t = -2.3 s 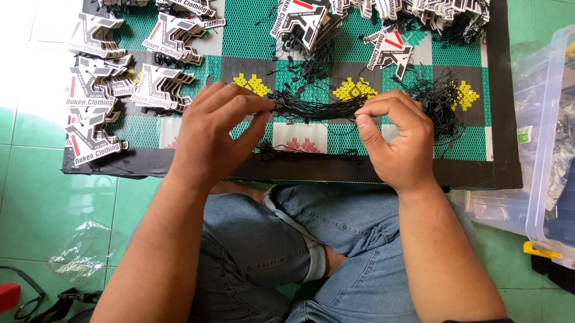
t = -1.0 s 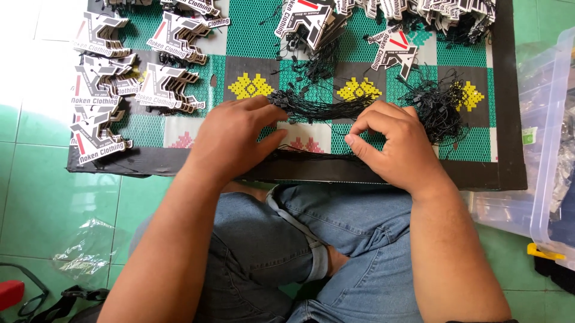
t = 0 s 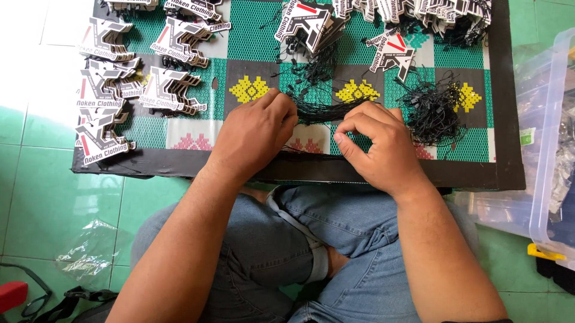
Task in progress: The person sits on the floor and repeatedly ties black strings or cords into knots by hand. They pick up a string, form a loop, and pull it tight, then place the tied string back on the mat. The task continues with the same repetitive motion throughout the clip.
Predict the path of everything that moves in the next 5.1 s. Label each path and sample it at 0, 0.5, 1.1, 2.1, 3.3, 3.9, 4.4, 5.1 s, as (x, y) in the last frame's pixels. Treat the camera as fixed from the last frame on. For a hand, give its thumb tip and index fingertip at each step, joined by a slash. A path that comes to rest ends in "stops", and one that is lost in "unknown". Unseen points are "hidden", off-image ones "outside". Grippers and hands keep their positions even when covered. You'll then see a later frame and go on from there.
left hand: (295, 114)/(284, 115) (315, 132)/(306, 129) (270, 131)/(259, 131) (278, 141)/(267, 136) (306, 141)/(308, 121) (285, 127)/(279, 130) (258, 135)/(257, 135) (265, 139)/(264, 137)
right hand: (335, 132)/(339, 137) (318, 134)/(320, 119) (349, 134)/(354, 142) (323, 131)/(328, 125) (317, 130)/(321, 134) (324, 137)/(329, 140) (348, 140)/(358, 144) (351, 141)/(362, 145)

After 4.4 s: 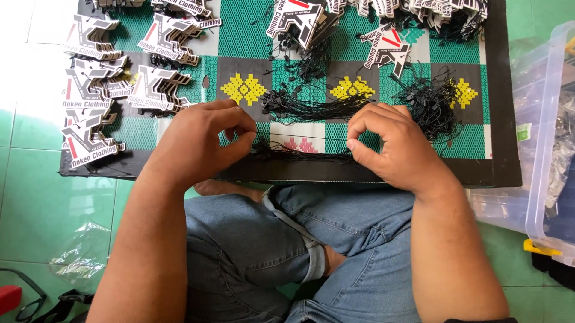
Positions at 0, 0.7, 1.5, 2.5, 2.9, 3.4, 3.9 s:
left hand: (251, 135)/(250, 136) (259, 139)/(258, 137) (287, 166)/(285, 136) (280, 136)/(277, 125) (276, 114)/(276, 104) (274, 106)/(270, 103) (270, 117)/(274, 114)
right hand: (344, 139)/(354, 143) (347, 140)/(358, 144) (327, 163)/(332, 136) (332, 140)/(339, 139) (336, 119)/(342, 116) (340, 108)/(343, 111) (344, 121)/(339, 123)

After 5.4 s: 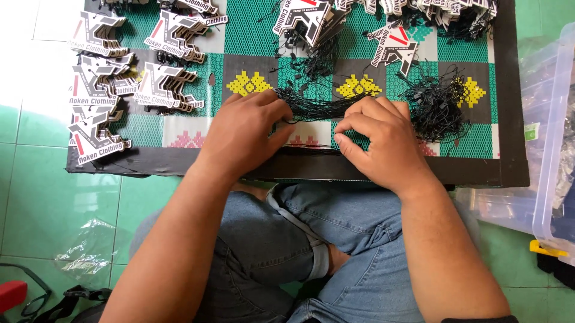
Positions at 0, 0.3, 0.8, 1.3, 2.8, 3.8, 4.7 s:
black string: hidden hidden hidden (316, 108) (306, 148) hidden hidden
black string: hidden hidden hidden hidden (311, 134) (311, 127) (309, 147)
left hand: (292, 127)/(286, 122) (295, 119)/(284, 121) (307, 107)/(299, 109) (310, 108)/(308, 107) (265, 139)/(262, 137) (297, 123)/(293, 121) (267, 148)/(263, 141)
right hand: (335, 136)/(340, 134) (332, 136)/(335, 136) (325, 123)/(322, 105) (326, 107)/(321, 107) (343, 137)/(346, 138) (326, 121)/(329, 126) (349, 153)/(355, 150)

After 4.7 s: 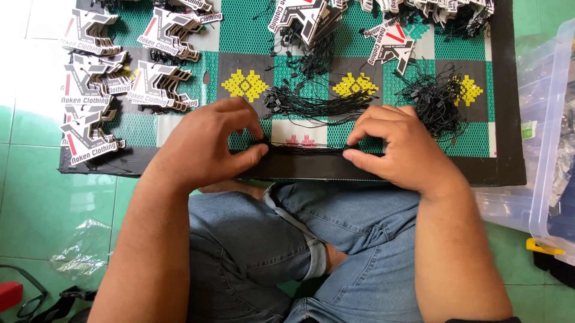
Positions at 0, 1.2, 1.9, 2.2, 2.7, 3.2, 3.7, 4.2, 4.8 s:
black string: hidden (305, 124) (309, 119) (310, 119) (305, 142) hidden hidden hidden hidden
left hand: (264, 147)/(259, 140) (298, 131)/(295, 121) (306, 115)/(296, 114) (281, 115)/(281, 111) (263, 142)/(263, 140) (283, 166)/(284, 137) (281, 161)/(280, 136) (292, 152)/(289, 139) (311, 120)/(302, 121)
right hand: (347, 152)/(352, 148) (313, 125)/(320, 125) (310, 122)/(318, 125) (337, 110)/(335, 123) (341, 145)/(344, 153) (330, 133)/(336, 131) (328, 133)/(335, 134) (325, 130)/(333, 134) (330, 119)/(336, 125)

